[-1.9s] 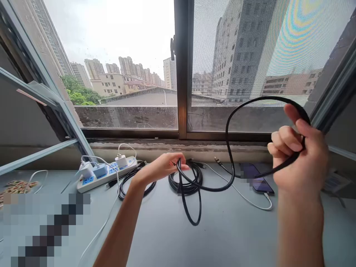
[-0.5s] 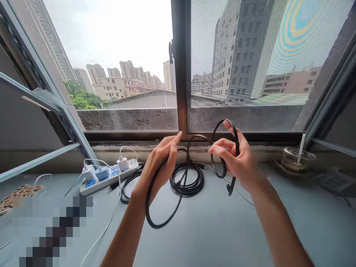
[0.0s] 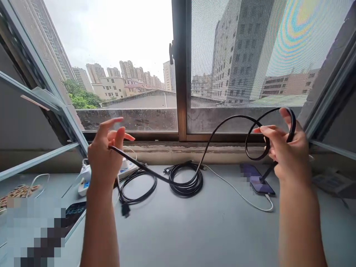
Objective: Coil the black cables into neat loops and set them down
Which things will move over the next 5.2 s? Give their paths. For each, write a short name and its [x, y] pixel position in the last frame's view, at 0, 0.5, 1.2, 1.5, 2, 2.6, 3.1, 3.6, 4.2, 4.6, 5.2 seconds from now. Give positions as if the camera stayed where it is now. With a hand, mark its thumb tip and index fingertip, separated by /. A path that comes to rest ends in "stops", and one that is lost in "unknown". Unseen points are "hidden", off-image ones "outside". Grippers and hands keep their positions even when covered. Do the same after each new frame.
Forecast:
black HDMI cable: [203, 156] [205, 169] [191, 175] [203, 164] [195, 173] [210, 161] [198, 167] [214, 167] [205, 144] [206, 155] [204, 164]
left hand: [124, 128]/[121, 120] [171, 170]/[170, 146] [189, 151]/[185, 151] [179, 146]/[165, 138] [168, 142]/[167, 135] [196, 150]/[194, 142] [178, 145]/[166, 169] [220, 174]/[227, 205] [189, 142]/[193, 149] [185, 142]/[189, 146] [193, 153]/[198, 158]
right hand: [259, 126]/[275, 109] [269, 124]/[250, 120] [203, 162]/[200, 149] [223, 137]/[218, 131] [201, 167]/[192, 153] [222, 147]/[218, 136] [208, 153]/[207, 133] [228, 174]/[226, 179] [215, 139]/[215, 129] [211, 149]/[225, 132] [207, 149]/[205, 136]

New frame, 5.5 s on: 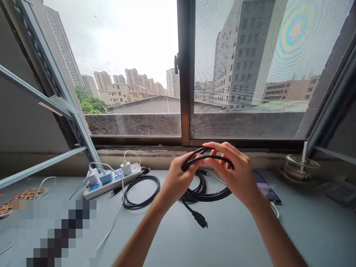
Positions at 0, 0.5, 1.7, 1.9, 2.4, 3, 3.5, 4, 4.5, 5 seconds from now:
black HDMI cable: [207, 173] [202, 171] [192, 171] [191, 177] [192, 168] [190, 182] stops
left hand: [201, 161]/[203, 168] [200, 159]/[188, 173] [184, 141]/[168, 161] [195, 151]/[179, 166] [182, 156]/[180, 166] [176, 177]/[177, 172] [178, 177]/[174, 174] [197, 204]/[200, 190] [198, 202]/[199, 194] [197, 199]/[199, 189]
right hand: [206, 159]/[203, 150] [201, 156]/[203, 150] [209, 162]/[198, 145] [203, 164]/[192, 148] [202, 155]/[199, 146] [198, 173]/[196, 169] [198, 176]/[199, 174] [200, 178]/[203, 178] [199, 179]/[203, 183] [198, 176]/[202, 181]

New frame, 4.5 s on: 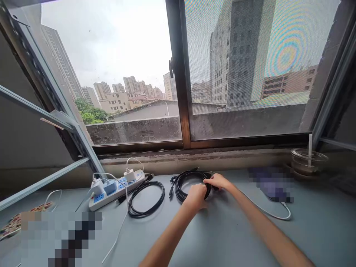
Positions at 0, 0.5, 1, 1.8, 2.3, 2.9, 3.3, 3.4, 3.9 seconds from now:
black HDMI cable: [194, 185] [192, 184] [194, 185] [196, 187] [195, 187] [195, 189] [197, 194] stops
left hand: [205, 206]/[206, 196] [204, 202]/[205, 192] [185, 177]/[176, 177] [184, 180]/[184, 179] [179, 178]/[174, 177] [184, 182]/[180, 181] [191, 190]/[182, 182] [191, 191]/[181, 183] [190, 188]/[186, 183]
right hand: [204, 181]/[209, 185] [203, 178]/[207, 183] [204, 180]/[205, 181] [203, 177]/[204, 177] [201, 173]/[200, 171] [205, 179]/[207, 175] [208, 181]/[209, 179] stops

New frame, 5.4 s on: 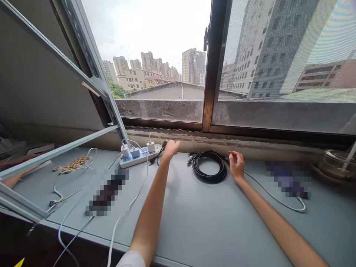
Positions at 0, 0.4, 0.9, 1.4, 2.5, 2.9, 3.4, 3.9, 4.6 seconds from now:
black HDMI cable: [164, 154] [181, 140] [213, 143] [241, 124] [239, 175] hidden [224, 137] hidden [256, 141]
left hand: [182, 141]/[181, 142] [192, 122]/[190, 116] [202, 114]/[212, 114] [208, 112]/[213, 127] [229, 140]/[235, 142] [204, 133]/[215, 126] [150, 102]/[162, 107] [142, 103]/[165, 101] [211, 130]/[231, 132]
right hand: [231, 155]/[229, 154] [218, 143]/[213, 146] [210, 151]/[210, 153] [240, 136]/[238, 130] [234, 174]/[223, 162] outside/[339, 105] unknown

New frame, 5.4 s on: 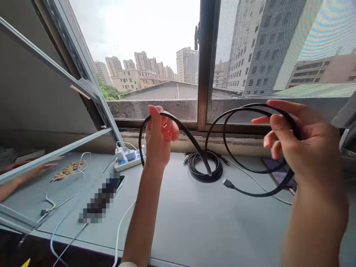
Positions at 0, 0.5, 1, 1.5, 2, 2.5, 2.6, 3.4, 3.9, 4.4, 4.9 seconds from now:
black HDMI cable: [222, 145] [215, 154] [231, 145] [213, 147] [237, 140] [230, 135] [235, 123] [218, 137] [218, 142] [215, 142] [212, 143]
left hand: [155, 103]/[166, 118] [203, 114]/[198, 144] [220, 136]/[204, 113] [194, 124]/[182, 142] [211, 136]/[211, 153] [222, 134]/[230, 148] [211, 126]/[218, 138] [199, 132]/[204, 125] [211, 125]/[212, 126] [207, 120]/[188, 138] [209, 123]/[189, 142]
right hand: [267, 116]/[266, 104] [216, 148]/[214, 123] [246, 132]/[252, 117] [223, 130]/[230, 113] [247, 131]/[249, 119] [242, 144]/[249, 130] [248, 132]/[250, 123] [221, 129]/[227, 108] [232, 119]/[226, 118] [226, 125]/[232, 110] [224, 126]/[240, 96]

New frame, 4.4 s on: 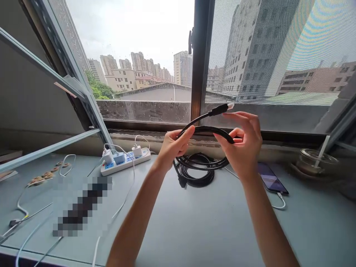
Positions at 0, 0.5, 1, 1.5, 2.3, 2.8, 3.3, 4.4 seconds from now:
black HDMI cable: [204, 148] [200, 149] [199, 149] [207, 153] [201, 162] [199, 168] stops
left hand: [196, 126]/[178, 144] [197, 129]/[178, 148] [197, 132]/[180, 147] [201, 132]/[192, 144] [204, 143]/[198, 151] [190, 165]/[186, 163] [188, 162]/[184, 159] [189, 158]/[185, 160]
right hand: [215, 132]/[222, 117] [213, 132]/[230, 103] [210, 138]/[215, 138] [213, 141]/[222, 155] [206, 144]/[204, 146] [205, 158]/[207, 158] stops

